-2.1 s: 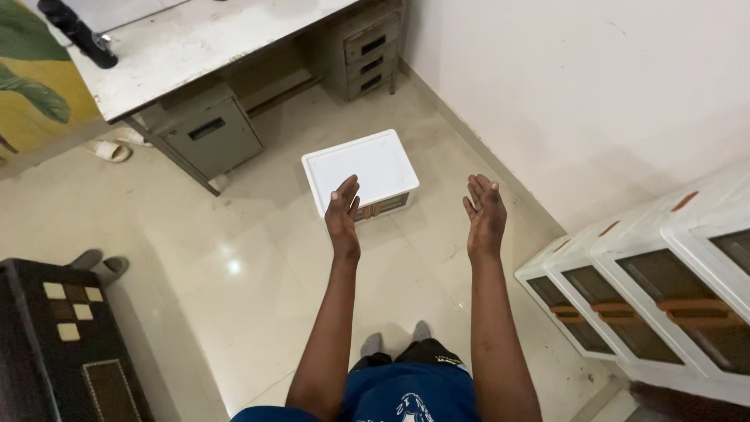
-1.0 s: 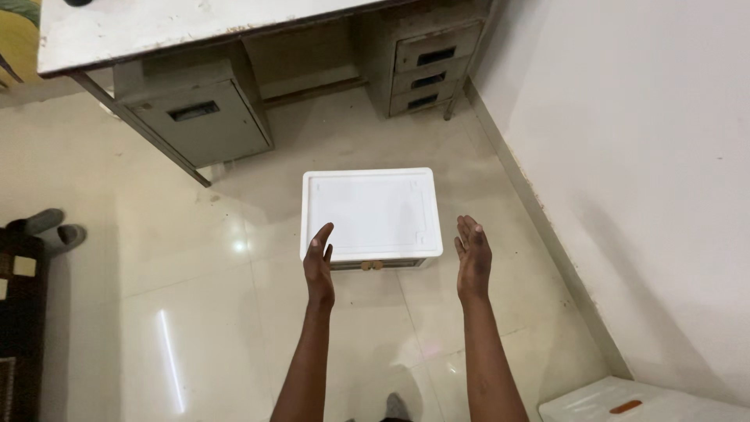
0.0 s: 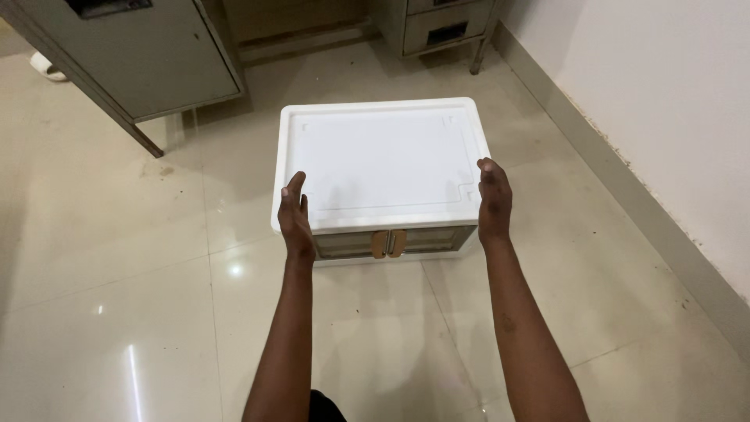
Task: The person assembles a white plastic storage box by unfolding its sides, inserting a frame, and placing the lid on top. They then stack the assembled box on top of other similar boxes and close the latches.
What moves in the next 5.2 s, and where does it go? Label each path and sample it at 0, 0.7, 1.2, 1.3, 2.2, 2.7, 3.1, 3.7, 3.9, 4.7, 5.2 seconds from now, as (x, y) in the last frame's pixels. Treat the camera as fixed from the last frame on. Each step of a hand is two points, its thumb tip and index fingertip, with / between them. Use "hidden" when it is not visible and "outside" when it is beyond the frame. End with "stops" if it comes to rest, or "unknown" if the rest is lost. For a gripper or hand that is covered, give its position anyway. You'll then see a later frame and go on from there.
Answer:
white plastic storage box with orange handles: (380, 177) (383, 177) (381, 175) (383, 176) (386, 179) (386, 181) (386, 180) (390, 175) (391, 161) outside hidden
left hand: (284, 192)/(297, 173) (297, 202)/(295, 189) (289, 208)/(281, 193) (286, 210)/(271, 193) (286, 212)/(269, 196) (284, 215)/(270, 198) (284, 215)/(274, 197) (277, 209)/(267, 190) (267, 201)/(258, 180) outside unknown
right hand: (489, 170)/(481, 161) (486, 192)/(498, 181) (482, 197)/(508, 184) (484, 196)/(509, 183) (494, 201)/(504, 185) (494, 201)/(505, 186) (496, 201)/(504, 188) (505, 198)/(515, 184) (521, 184)/(529, 170) outside unknown

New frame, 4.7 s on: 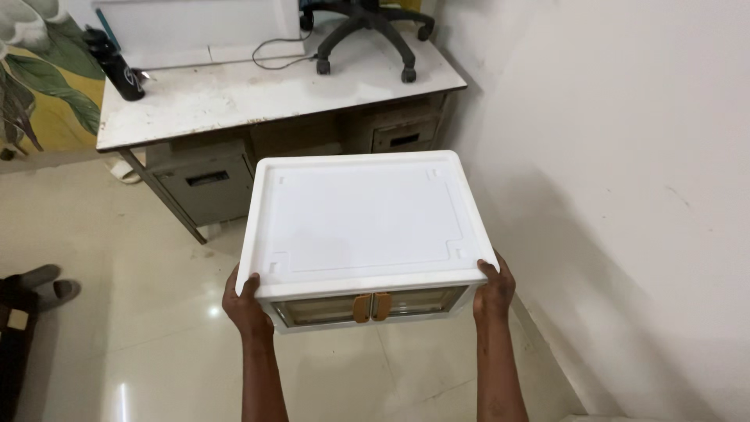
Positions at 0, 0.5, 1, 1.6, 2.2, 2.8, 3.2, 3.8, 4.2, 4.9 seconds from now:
white plastic storage box with orange handles: (366, 239) (378, 202) (426, 176) (570, 199) outside hidden hidden hidden hidden hidden
left hand: (256, 275)/(247, 260) (212, 247)/(202, 226) (220, 190)/(215, 171) (270, 142)/(288, 119) (532, 137)/(541, 111) unknown
right hand: (479, 263)/(486, 248) (552, 235)/(558, 215) (658, 256)/(666, 228) outside unknown

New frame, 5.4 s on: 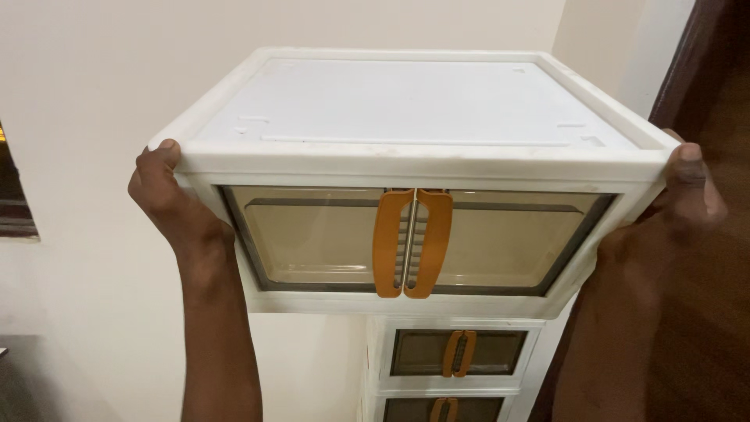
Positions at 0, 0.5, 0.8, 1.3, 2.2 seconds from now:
white plastic storage box with orange handles: (410, 178) (434, 174) (444, 171) (451, 158) (448, 160)
left hand: (165, 154)/(188, 153) (232, 130)/(252, 142) (252, 122)/(268, 134) (264, 101)/(280, 120) (280, 59)/(293, 80)
right hand: (684, 161)/(640, 154) (692, 164)/(665, 158) (692, 158)/(666, 155) (698, 127)/(671, 134) (663, 113)/(639, 130)

